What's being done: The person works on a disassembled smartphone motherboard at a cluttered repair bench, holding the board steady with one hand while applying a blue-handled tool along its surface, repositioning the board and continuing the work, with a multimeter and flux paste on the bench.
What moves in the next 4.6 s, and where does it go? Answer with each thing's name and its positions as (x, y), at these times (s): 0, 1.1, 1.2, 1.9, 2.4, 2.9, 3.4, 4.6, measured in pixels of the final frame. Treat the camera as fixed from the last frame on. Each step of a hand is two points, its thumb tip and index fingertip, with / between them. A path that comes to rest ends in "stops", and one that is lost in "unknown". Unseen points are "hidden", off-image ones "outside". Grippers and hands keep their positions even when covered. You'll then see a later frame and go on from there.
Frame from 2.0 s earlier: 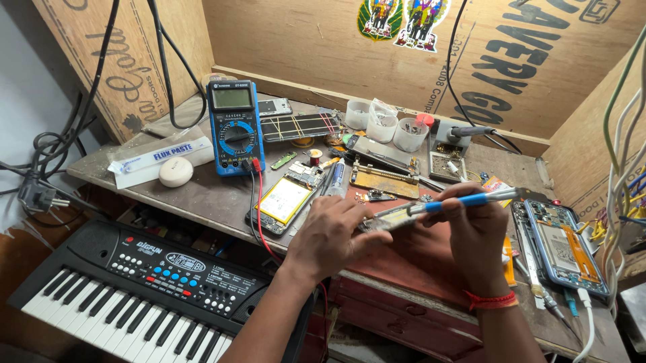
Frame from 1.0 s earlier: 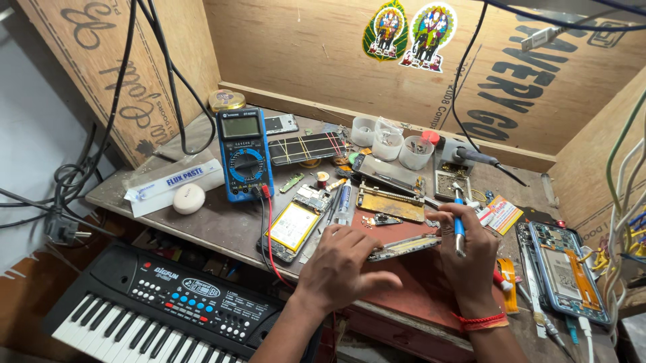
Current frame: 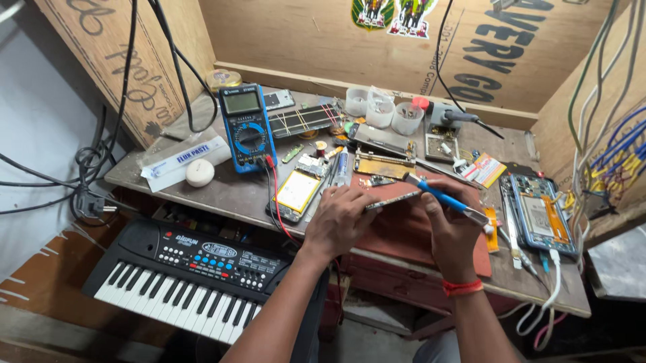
blue-handled tool: (446, 200) (442, 215) (438, 218) (443, 212) (454, 210) (458, 210) (454, 211) (469, 208)
left hand: (378, 211)/(377, 199) (368, 214)/(378, 200) (364, 216)/(378, 202) (370, 216)/(376, 203) stops
right hand: (426, 197)/(431, 188) (426, 207)/(425, 207) (418, 211)/(419, 209) (429, 206)/(427, 203) (442, 200)/(437, 203) (445, 197)/(442, 204) (439, 199)/(439, 204) (457, 196)/(454, 200)

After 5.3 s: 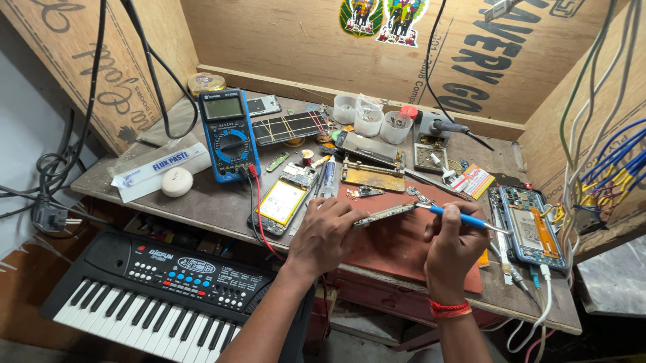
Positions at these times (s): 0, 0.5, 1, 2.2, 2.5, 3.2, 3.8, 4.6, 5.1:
blue-handled tool: (462, 218) (463, 218) (452, 218) (466, 219) (464, 220) (450, 221) (448, 217) (442, 217) (437, 217)
right hand: (452, 205)/(448, 211) (453, 204)/(449, 213) (440, 208)/(435, 214) (459, 205)/(454, 211) (454, 206)/(451, 211) (436, 210)/(433, 215) (436, 206)/(433, 211) (430, 208)/(425, 213) (425, 210)/(418, 214)

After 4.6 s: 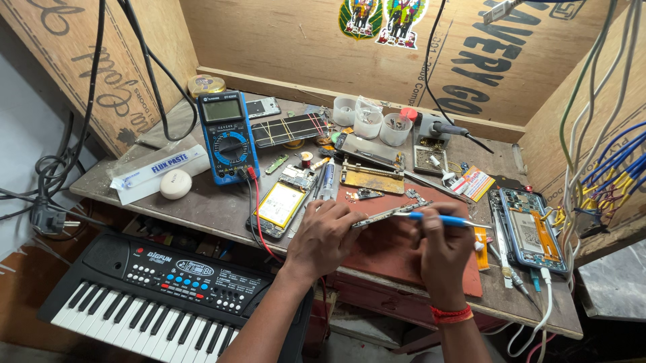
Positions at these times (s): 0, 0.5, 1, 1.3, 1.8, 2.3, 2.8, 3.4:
disassembled smartphone board in metal frame: (384, 215) (383, 216) (382, 215) (382, 217) (389, 232) (385, 219) (379, 217) (385, 217)
blue-handled tool: (442, 220) (437, 220) (431, 220) (444, 220) (467, 223) (469, 222) (438, 218) (432, 232)
left hand: (359, 227)/(363, 216) (359, 229)/(362, 216) (360, 228)/(363, 216) (363, 231)/(364, 216) (375, 264)/(354, 215) (367, 250)/(354, 202) (360, 243)/(357, 199) (366, 235)/(356, 230)
right hand: (430, 211)/(426, 216) (425, 212)/(418, 217) (420, 216)/(413, 216) (434, 212)/(430, 213) (457, 211)/(453, 209) (457, 212)/(458, 208) (418, 213)/(421, 202) (414, 226)/(416, 218)

